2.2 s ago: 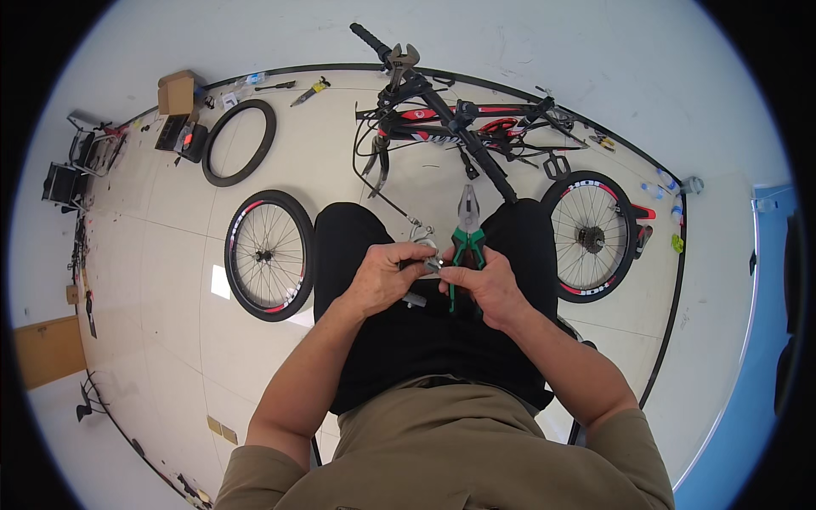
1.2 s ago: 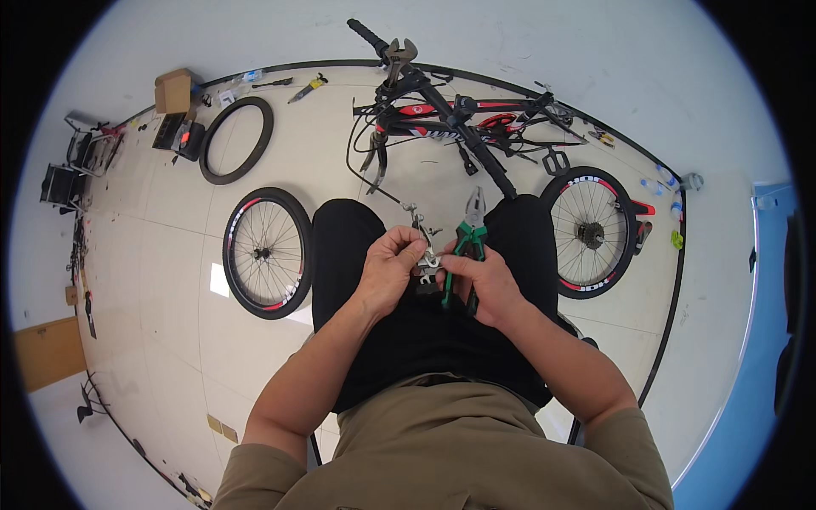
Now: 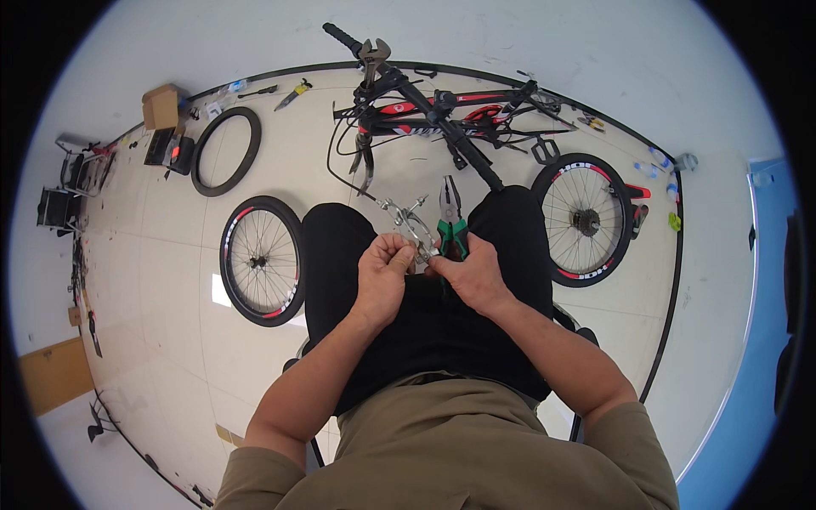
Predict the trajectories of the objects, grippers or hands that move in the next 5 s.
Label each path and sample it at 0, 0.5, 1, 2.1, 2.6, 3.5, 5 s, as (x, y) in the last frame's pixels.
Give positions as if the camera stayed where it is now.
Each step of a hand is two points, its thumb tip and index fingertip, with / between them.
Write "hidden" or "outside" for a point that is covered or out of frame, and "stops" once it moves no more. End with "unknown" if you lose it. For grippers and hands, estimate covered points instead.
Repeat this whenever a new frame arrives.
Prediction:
silver brake caliper: (413, 233) (415, 237) (411, 235) (409, 242) (411, 241) (411, 243) (376, 237)
left hand: (410, 248)/(407, 246) (412, 248)/(408, 244) (413, 252)/(403, 246) (404, 238)/(397, 236) (408, 240)/(397, 234) (402, 236)/(402, 236) (345, 205)/(365, 194)

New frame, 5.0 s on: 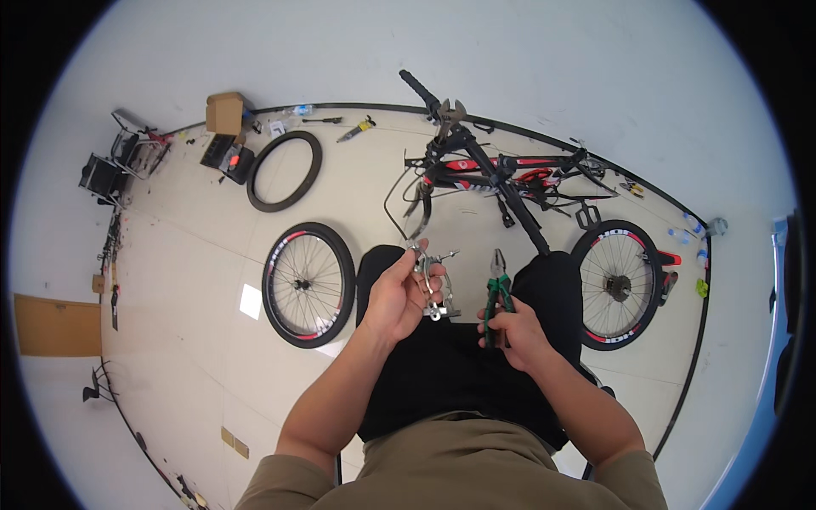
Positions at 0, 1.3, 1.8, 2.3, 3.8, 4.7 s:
green-handled pliers: (498, 287) (400, 304) (394, 291) (396, 291) (392, 291) (463, 252)
silver brake caliper: (431, 283) (355, 273) (358, 274) (360, 273) (360, 271) (400, 290)
left hand: (408, 250)/(426, 242) (363, 272)/(356, 260) (361, 273)/(359, 259) (361, 273)/(359, 260) (360, 273)/(359, 262) (405, 254)/(413, 252)
right hand: (491, 320)/(486, 307) (416, 343)/(418, 322) (412, 332)/(412, 311) (412, 328)/(412, 314) (411, 331)/(408, 315) (497, 295)/(491, 281)

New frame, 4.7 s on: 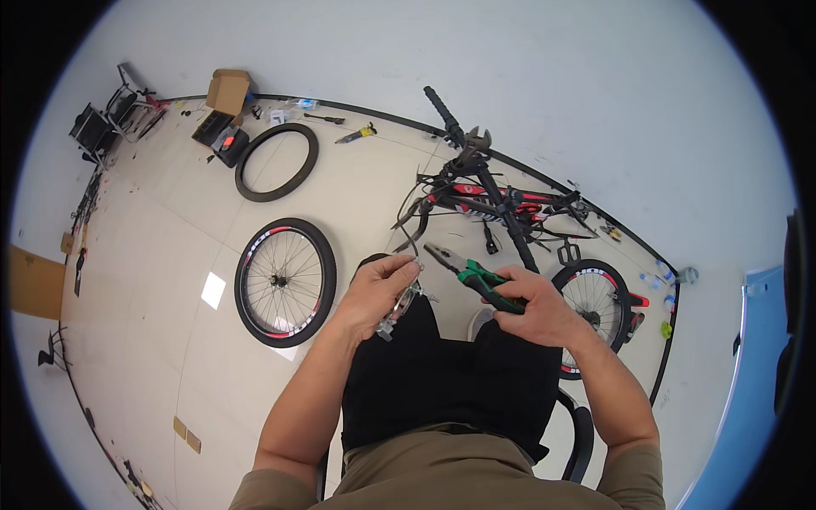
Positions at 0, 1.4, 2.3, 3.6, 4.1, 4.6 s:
green-handled pliers: (472, 273) (479, 303) (460, 307) (410, 289) stops
silver brake caliper: (403, 301) (404, 312) (341, 295) (357, 291) (362, 288) (364, 283)
left hand: (415, 266)/(419, 266) (404, 270)/(416, 273) (346, 264)/(358, 270) (365, 265)/(377, 270) (367, 260)/(382, 267) (366, 262)/(382, 264)
right hand: (500, 316)/(494, 303) (501, 334)/(496, 311) (475, 341)/(461, 312) (439, 317)/(427, 281) (446, 312)/(431, 286) (441, 324)/(418, 316)

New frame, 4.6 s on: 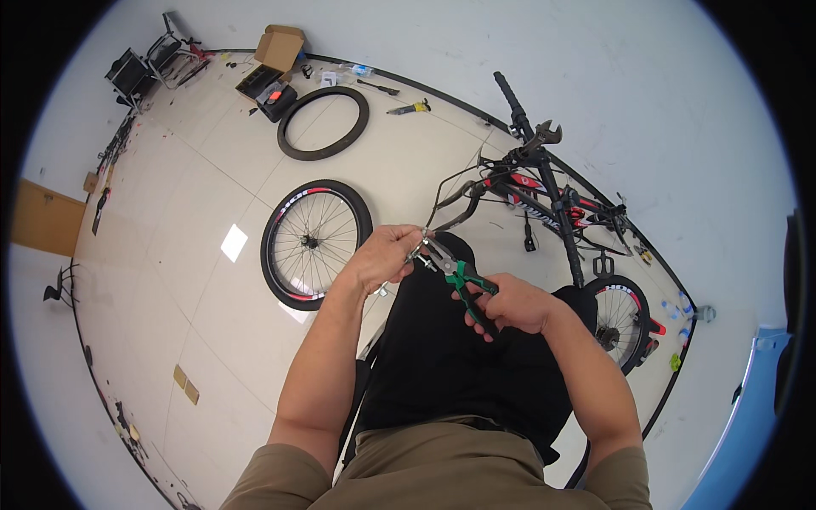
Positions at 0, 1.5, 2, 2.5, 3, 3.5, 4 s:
right hand: (484, 312)/(461, 299) (490, 304)/(467, 266) (488, 320)/(458, 295) (492, 304)/(468, 267) (491, 305)/(469, 268) (491, 321)/(462, 295) (496, 307)/(471, 272)

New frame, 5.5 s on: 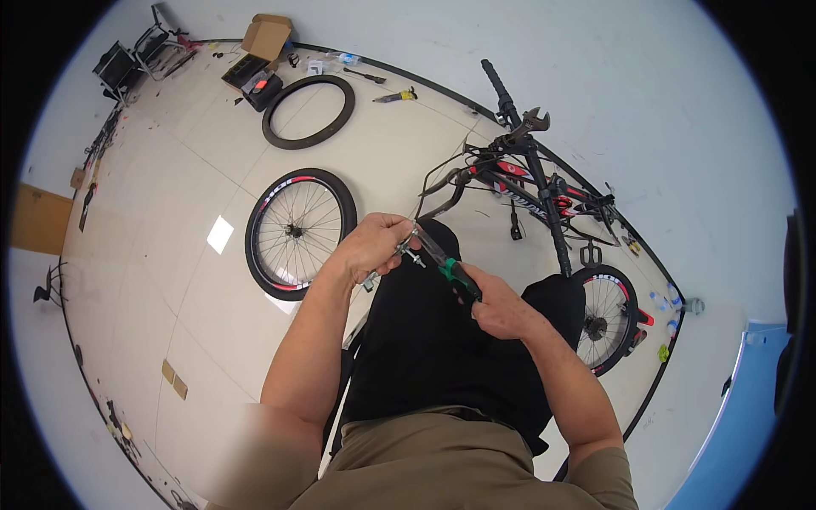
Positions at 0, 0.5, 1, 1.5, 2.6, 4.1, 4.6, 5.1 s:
green-handled pliers: (449, 266) (449, 268) (450, 273) (453, 266) (447, 271) (519, 285) stops
silver brake caliper: (399, 249) (402, 248) (400, 247) (400, 251) (409, 243) (468, 277) stops
left hand: (408, 224)/(420, 235) (411, 227)/(420, 236) (409, 221)/(421, 235) (411, 222)/(422, 235) (414, 224)/(425, 235) (477, 247)/(491, 249) stops
right hand: (480, 304)/(455, 272) (474, 300)/(450, 275) (471, 311)/(445, 283) (482, 297)/(459, 259) (472, 312)/(446, 293) (551, 321)/(530, 279) (553, 317)/(533, 279) (555, 311)/(535, 279)

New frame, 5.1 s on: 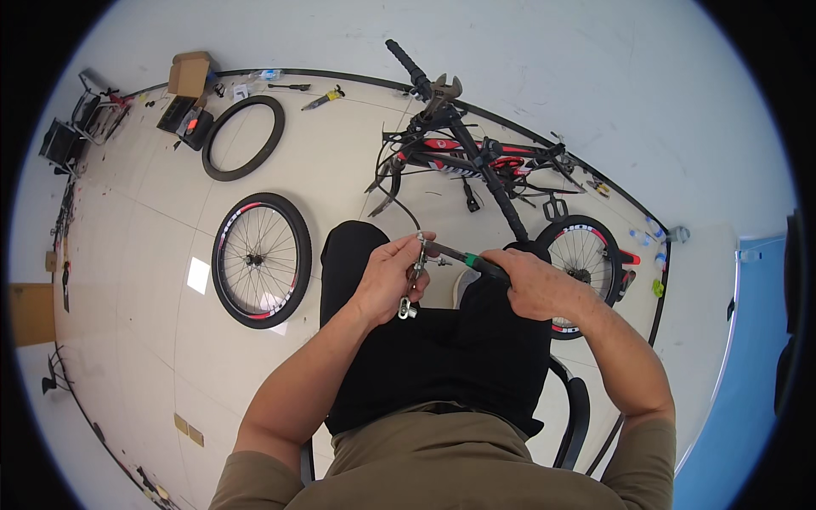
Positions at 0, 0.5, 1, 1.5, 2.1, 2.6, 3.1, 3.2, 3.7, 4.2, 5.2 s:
green-handled pliers: (473, 261) (476, 263) (480, 274) (498, 266) (477, 290) (493, 282) (498, 276) (500, 274) (490, 276) (487, 274) (483, 276)
silver brake caliper: (414, 274) (418, 273) (406, 267) (404, 253) (427, 283) (443, 276) (452, 271) (449, 266) (434, 276) (429, 278) (427, 281)
left hand: (418, 239)/(435, 239) (422, 243)/(437, 243) (399, 230)/(419, 228) (363, 231)/(386, 226) (389, 256)/(411, 254) (421, 264)/(438, 271) (425, 272)/(453, 266) (435, 276)/(445, 267) (430, 281)/(429, 281) (429, 280)/(427, 284) (433, 267)/(435, 272)
right hand: (516, 283)/(487, 255) (522, 287)/(499, 282) (506, 310)/(483, 294) (477, 299)/(476, 283) (448, 315)/(450, 305) (466, 304)/(469, 295) (477, 301)/(473, 288) (480, 299)/(475, 286) (466, 310)/(467, 295) (462, 312)/(462, 292) (458, 315)/(458, 294)

